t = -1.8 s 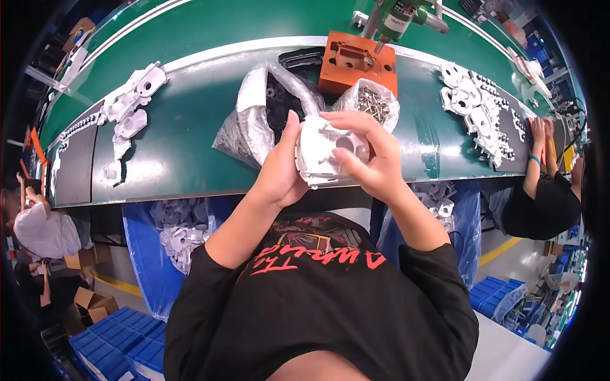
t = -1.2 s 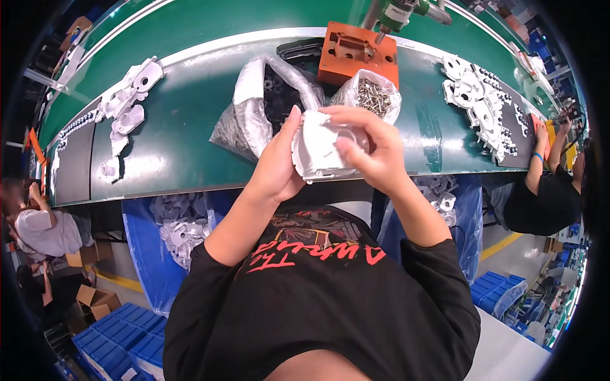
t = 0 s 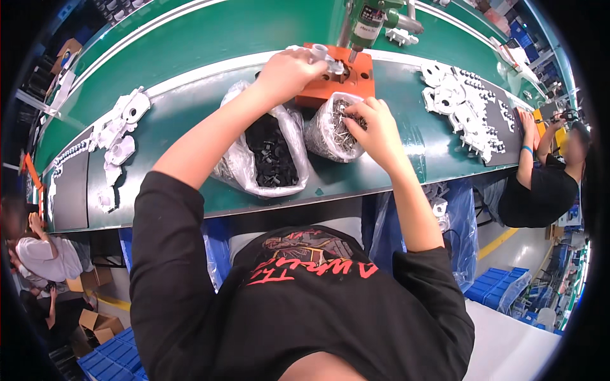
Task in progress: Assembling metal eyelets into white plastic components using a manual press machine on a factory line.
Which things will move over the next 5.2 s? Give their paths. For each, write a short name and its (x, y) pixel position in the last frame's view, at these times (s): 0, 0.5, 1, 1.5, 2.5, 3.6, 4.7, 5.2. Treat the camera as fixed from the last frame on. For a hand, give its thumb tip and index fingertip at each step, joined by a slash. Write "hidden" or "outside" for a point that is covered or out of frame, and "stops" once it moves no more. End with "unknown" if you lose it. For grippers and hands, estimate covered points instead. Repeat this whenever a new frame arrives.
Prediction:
white plastic housing: (320, 60) (336, 69) (330, 70) (330, 70) (330, 70) (330, 70) (329, 66) (323, 63)
small metal eyelet pin: hidden hidden (360, 110) (356, 108) (369, 63) (353, 59) (350, 68) hidden
left hand: (311, 68)/(316, 65) (330, 80)/(334, 72) (266, 145)/(268, 138) (267, 130)/(263, 122) (342, 36)/(337, 39) (349, 63)/(341, 60) (335, 89)/(329, 79) (332, 89)/(333, 84)
right hand: (349, 120)/(351, 112) (350, 117)/(348, 110) (361, 114)/(360, 105) (360, 114)/(360, 106) (371, 68)/(370, 62) (360, 59)/(357, 55) (359, 79)/(352, 67) (426, 34)/(418, 25)

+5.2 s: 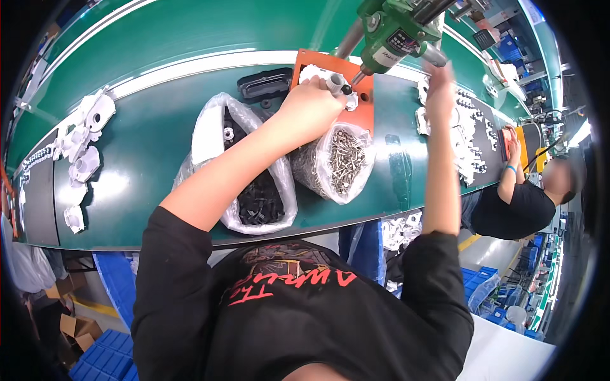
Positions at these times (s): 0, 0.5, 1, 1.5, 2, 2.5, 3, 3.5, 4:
white plastic housing: (329, 86) (335, 83) (345, 92) (286, 42) (170, 36) (244, 31) stops
white plastic housing: (99, 111) (99, 111) (99, 111) (99, 111) (99, 111) (104, 104) (121, 104) (294, 169) (285, 183)
white plastic plate with hole: (436, 127) (436, 127) (436, 127) (436, 127) (436, 127) (435, 126) (423, 120) (312, 236) (297, 215)
green press's lever with red knob: (437, 56) (492, 39) (524, 68) outside outside (413, 11) (413, 11) (413, 11) hidden
left hand: (328, 108)/(330, 101) (335, 109)/(333, 106) (336, 89)/(332, 73) (307, 39)/(292, 36) (208, 34)/(204, 28) (104, 114)/(95, 97) (119, 102)/(117, 101) (267, 140)/(288, 138) (275, 174)/(281, 169)
right hand: (441, 60)/(433, 47) (524, 13)/(514, 6) (564, 82)/(528, 39) (446, 1)/outside outside (425, 109)/(436, 98) (411, 108)/(435, 108) (294, 203)/(334, 130) (293, 213)/(306, 136)

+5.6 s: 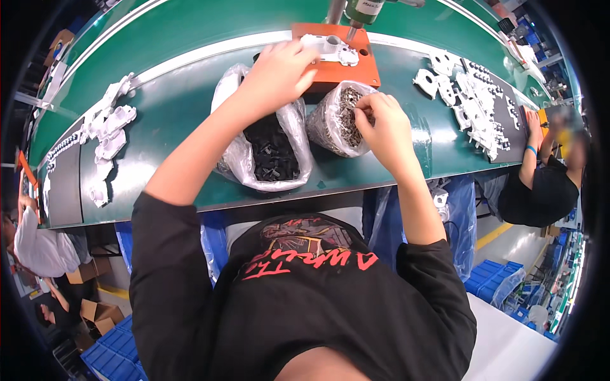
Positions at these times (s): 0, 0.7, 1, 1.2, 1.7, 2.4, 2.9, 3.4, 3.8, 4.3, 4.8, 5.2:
white plastic housing: (328, 50) (327, 50) (327, 50) (327, 50) (327, 50) (329, 51) (335, 52) (322, 55) (336, 54) (284, 9) outside outside
white plastic plate with hole: (426, 83) (426, 83) (426, 83) (426, 83) (426, 83) (426, 83) (426, 83) (426, 83) (426, 83) (429, 85) (410, 91) (426, 85)
green press's lever with red knob: outside outside outside outside outside outside outside (412, 29) outside outside stops
small black plastic piece: hidden hidden hidden (347, 32) (348, 45) (341, 39) (331, 35) (331, 35) (342, 42) hidden hidden hidden
small metal eyelet pin: hidden (351, 101) (370, 81) (386, 62) (348, 43) (345, 48) hidden hidden hidden hidden hidden hidden
left hand: (313, 73)/(311, 63) (261, 140)/(256, 135) (305, 21)/(295, 29) (339, 25)/(327, 27) (338, 34)/(332, 34) (334, 77)/(328, 57) (334, 73)/(331, 57) (332, 71)/(325, 63) (329, 46)/(324, 36) outside (113, 129)/(103, 133) (111, 142)/(103, 148)
right hand: (360, 111)/(362, 106) (356, 105)/(358, 97) (371, 82)/(373, 78) (388, 59)/(389, 58) (354, 42)/(355, 40) (355, 58)/(347, 47) outside (424, 74)/(416, 62) unknown

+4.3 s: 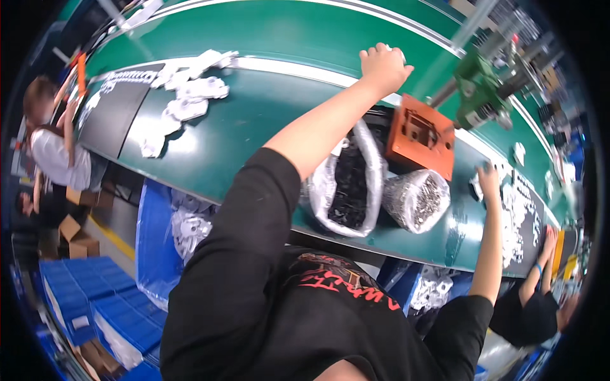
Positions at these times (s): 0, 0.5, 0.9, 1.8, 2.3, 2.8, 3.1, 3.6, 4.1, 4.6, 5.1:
white plastic housing: (389, 69) (342, 33) (342, 33) (342, 33) (342, 33) hidden hidden hidden hidden hidden hidden
white plastic housing: (188, 108) (182, 113) (187, 119) (387, 189) (426, 136) (421, 127) stops
white plastic plate with hole: (478, 185) (463, 186) (479, 187) (397, 201) (433, 147) hidden hidden hidden hidden hidden hidden
small black plastic piece: hidden hidden hidden hidden hidden hidden hidden hidden (394, 136) (441, 110) (439, 112)
small metal eyelet pin: hidden hidden hidden hidden hidden hidden hidden (435, 180) (442, 178) (459, 183) (449, 174)
left hand: (408, 71)/(395, 60) (193, 97)/(180, 94) (187, 108)/(175, 108) (374, 207)/(378, 166) (406, 144)/(403, 132) (414, 136)/(415, 131) (411, 143)/(410, 134) (332, 193)/(335, 186) (386, 133)/(380, 127) (433, 103)/(425, 99) (434, 105)/(432, 101)
right hand: (479, 167)/(487, 163) (457, 190)/(469, 181) (467, 186)/(477, 187) (372, 227)/(418, 171) (428, 191)/(444, 170) (423, 183)/(427, 177) (424, 180)/(426, 176) (442, 179)/(444, 178) (443, 183)/(445, 181) (459, 189)/(459, 181) (453, 174)/(458, 169)

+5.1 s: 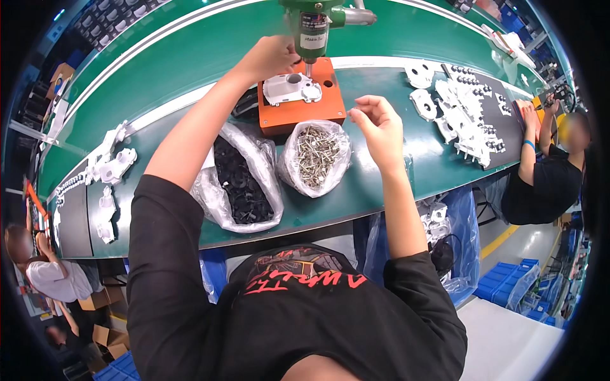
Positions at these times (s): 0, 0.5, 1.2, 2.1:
white plastic housing: (291, 90) (291, 90) (293, 87) (318, 109)
small black plastic piece: (296, 59) (308, 84) (308, 84) (329, 112)
small metal eyelet pin: (349, 112) (331, 80) (313, 81) hidden
left hand: (297, 54)/(295, 52) (303, 74)/(306, 69) (295, 112)/(289, 100) (306, 128)/(314, 120)
right hand: (354, 109)/(357, 101) (337, 78)/(338, 75) (321, 85)/(316, 80) unknown

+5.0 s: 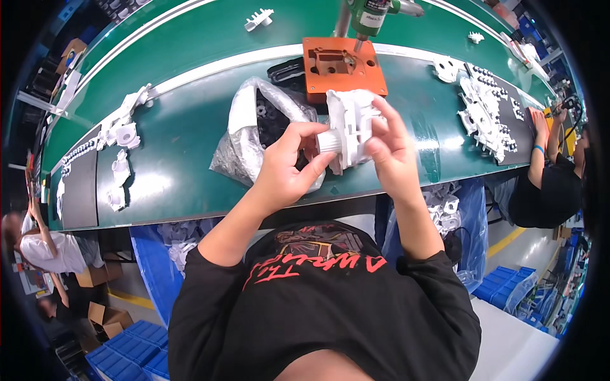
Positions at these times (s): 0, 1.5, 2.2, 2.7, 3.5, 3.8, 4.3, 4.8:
white plastic housing: (335, 135) (327, 163) (340, 172) (331, 70) (339, 62) stops
white plastic plate with hole: (360, 126) (341, 155) hidden hidden hidden hidden hidden hidden
small metal eyelet pin: hidden hidden hidden hidden hidden (371, 113) (383, 114) (393, 101)
left hand: (328, 156)/(322, 131) (322, 186)/(316, 161) (321, 210)/(321, 173) (312, 87)/(311, 76) (332, 74)/(333, 64) (285, 100)/(283, 93) (282, 138)/(280, 130) (348, 39)/(342, 39)
right hand: (363, 141)/(367, 94) (356, 172)/(341, 119) (374, 139)/(323, 141) (379, 144)/(372, 140) (377, 116)/(376, 110) (377, 115)/(377, 110) (388, 113)/(385, 109) (397, 104)/(394, 99)

